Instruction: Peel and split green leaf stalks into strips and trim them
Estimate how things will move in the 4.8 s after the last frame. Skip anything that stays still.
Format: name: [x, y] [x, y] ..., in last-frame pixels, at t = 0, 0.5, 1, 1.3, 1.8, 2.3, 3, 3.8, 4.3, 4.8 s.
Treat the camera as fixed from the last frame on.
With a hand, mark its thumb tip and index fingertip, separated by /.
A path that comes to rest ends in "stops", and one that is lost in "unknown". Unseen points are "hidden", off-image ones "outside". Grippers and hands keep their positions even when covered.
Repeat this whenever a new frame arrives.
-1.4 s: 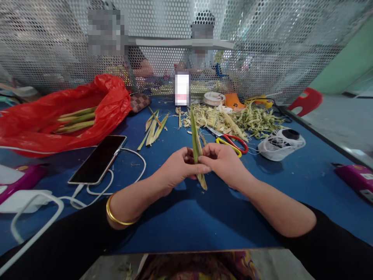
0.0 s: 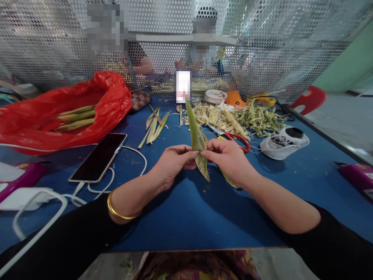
green leaf stalk: [196, 143] [200, 141] [199, 138] [203, 138] [203, 134] [197, 133] [199, 140] [192, 150] [204, 165] [210, 178]
right hand: [202, 153]/[206, 157] [198, 151]/[204, 157] [201, 149]/[205, 154] [201, 148]/[205, 153] [203, 146]/[208, 152] [203, 146]/[208, 153] [201, 147]/[207, 155] [200, 149]/[203, 155] [198, 153]/[201, 160] [197, 154]/[206, 164]

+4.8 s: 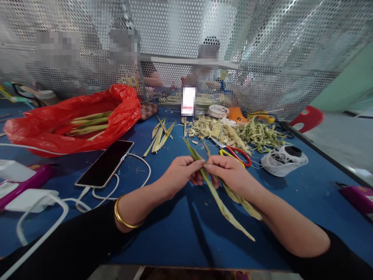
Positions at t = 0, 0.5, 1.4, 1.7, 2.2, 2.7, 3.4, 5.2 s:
green leaf stalk: [214, 191] [213, 192] [210, 192] [202, 190] [178, 186] [176, 177] [181, 186] [191, 152]
long green leaf strip: hidden [239, 182] [242, 190] [239, 188] [209, 176] [200, 160] [192, 155] [211, 158]
left hand: [209, 159]/[203, 173] [207, 159]/[205, 170] [201, 155]/[196, 164] [197, 155]/[198, 160] [193, 146]/[194, 152] [187, 137]/[188, 141] [197, 150]/[193, 155] [212, 163]/[210, 164]
right hand: [202, 166]/[210, 177] [210, 161]/[216, 172] [210, 161]/[214, 170] [212, 159]/[213, 167] [200, 171]/[200, 181] [203, 164]/[202, 178] [202, 165]/[204, 177] [219, 158]/[216, 157]

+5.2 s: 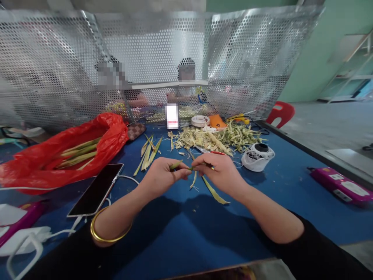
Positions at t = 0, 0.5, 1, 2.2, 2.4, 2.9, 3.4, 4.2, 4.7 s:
green leaf stalk: [173, 166] [169, 168] [165, 201] [167, 197] [167, 198] [171, 203] [170, 199] [170, 194] [166, 197]
long green leaf strip: [190, 169] [189, 170] [162, 193] [175, 186] [174, 182] [193, 192] [188, 183] [183, 171] [181, 182]
long green leaf strip: [211, 189] [211, 189] [211, 189] [211, 189] [205, 186] [184, 167] [178, 166] [178, 157] [178, 166]
red and yellow scissors: [212, 153] [210, 155] stops
left hand: [191, 173]/[191, 174] [188, 173]/[188, 177] [180, 164]/[185, 166] [176, 159]/[173, 164] [175, 161]/[173, 166] [181, 164]/[183, 166] [176, 158]/[179, 162] [174, 159]/[177, 158] [174, 157]/[177, 158]
right hand: [197, 167]/[194, 167] [197, 164]/[197, 168] [213, 164]/[212, 157] [211, 165]/[212, 165] [209, 185]/[211, 185] [193, 169]/[196, 172] [195, 170]/[193, 172] [199, 164]/[196, 172] [191, 171]/[190, 180]

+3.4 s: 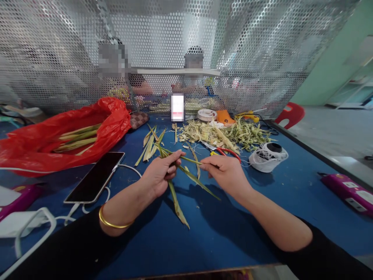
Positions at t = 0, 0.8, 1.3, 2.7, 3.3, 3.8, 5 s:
green leaf stalk: [174, 193] [174, 188] [169, 191] [170, 208] [170, 211] [168, 210] [179, 194]
long green leaf strip: [194, 178] [189, 165] [186, 176] [187, 207] [187, 211] [196, 181] [204, 199]
long green leaf strip: [188, 159] [188, 149] [187, 158] [203, 211] [189, 211] [198, 179] [205, 200]
left hand: [182, 150]/[185, 154] [180, 151]/[183, 150] [181, 149]/[183, 150] [205, 173]/[206, 184] [206, 177]/[206, 187] [206, 181]/[207, 187] [170, 139]/[177, 150]
right hand: [202, 165]/[199, 166] [206, 158]/[202, 167] [199, 165]/[196, 175] [195, 167]/[201, 168] [203, 157]/[204, 170] [212, 151]/[212, 156] [191, 183]/[191, 194]

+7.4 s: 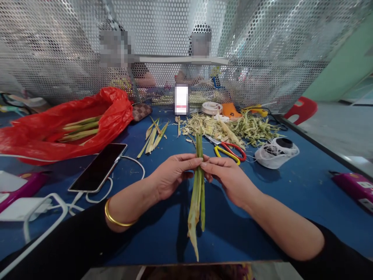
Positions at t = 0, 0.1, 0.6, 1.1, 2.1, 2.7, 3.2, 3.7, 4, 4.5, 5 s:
green leaf stalk: [196, 194] [196, 195] [196, 194] [190, 168] [177, 177] [181, 173] [178, 188] [193, 180] [197, 180] [195, 186] [206, 170]
thin pale leaf strip: [197, 153] [197, 153] [197, 153] [197, 153] [198, 156] [186, 175] [183, 199] [184, 206] hidden hidden hidden
left hand: [205, 159]/[209, 159] [204, 159]/[208, 159] [204, 157]/[206, 160] [187, 145]/[188, 145] [180, 152]/[182, 151] [176, 149]/[178, 148] [195, 152]/[192, 159] [214, 154]/[215, 168] [218, 154]/[215, 170] [220, 155]/[224, 172] [206, 178]/[201, 190]
right hand: [200, 163]/[210, 178] [200, 164]/[210, 179] [198, 166]/[205, 180] [187, 178]/[189, 191] [208, 164]/[208, 169] [189, 183]/[192, 188] [200, 158]/[201, 157] [215, 149]/[217, 153] [216, 149]/[221, 152] [216, 150]/[211, 154] [231, 136]/[225, 145]

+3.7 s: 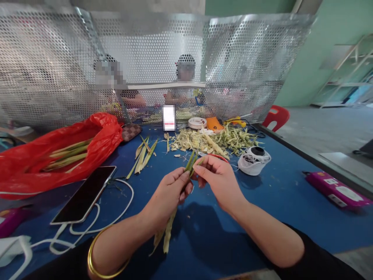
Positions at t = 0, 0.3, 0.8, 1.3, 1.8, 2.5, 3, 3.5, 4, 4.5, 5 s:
green leaf stalk: [176, 198] [180, 197] [178, 203] [188, 186] [174, 191] [178, 199] [179, 188] [180, 184] [181, 184] [181, 186] [161, 172]
left hand: [194, 171]/[197, 183] [197, 171]/[196, 185] [199, 171]/[205, 186] [189, 194]/[186, 207] unknown
right hand: [194, 166]/[197, 169] [195, 166]/[200, 169] [194, 167]/[191, 171] [206, 153]/[203, 161] [193, 168]/[194, 172] [200, 164]/[201, 168] [187, 173]/[191, 176] [186, 176]/[189, 181] [186, 171]/[189, 175] [186, 175]/[189, 180] [184, 186]/[184, 188]

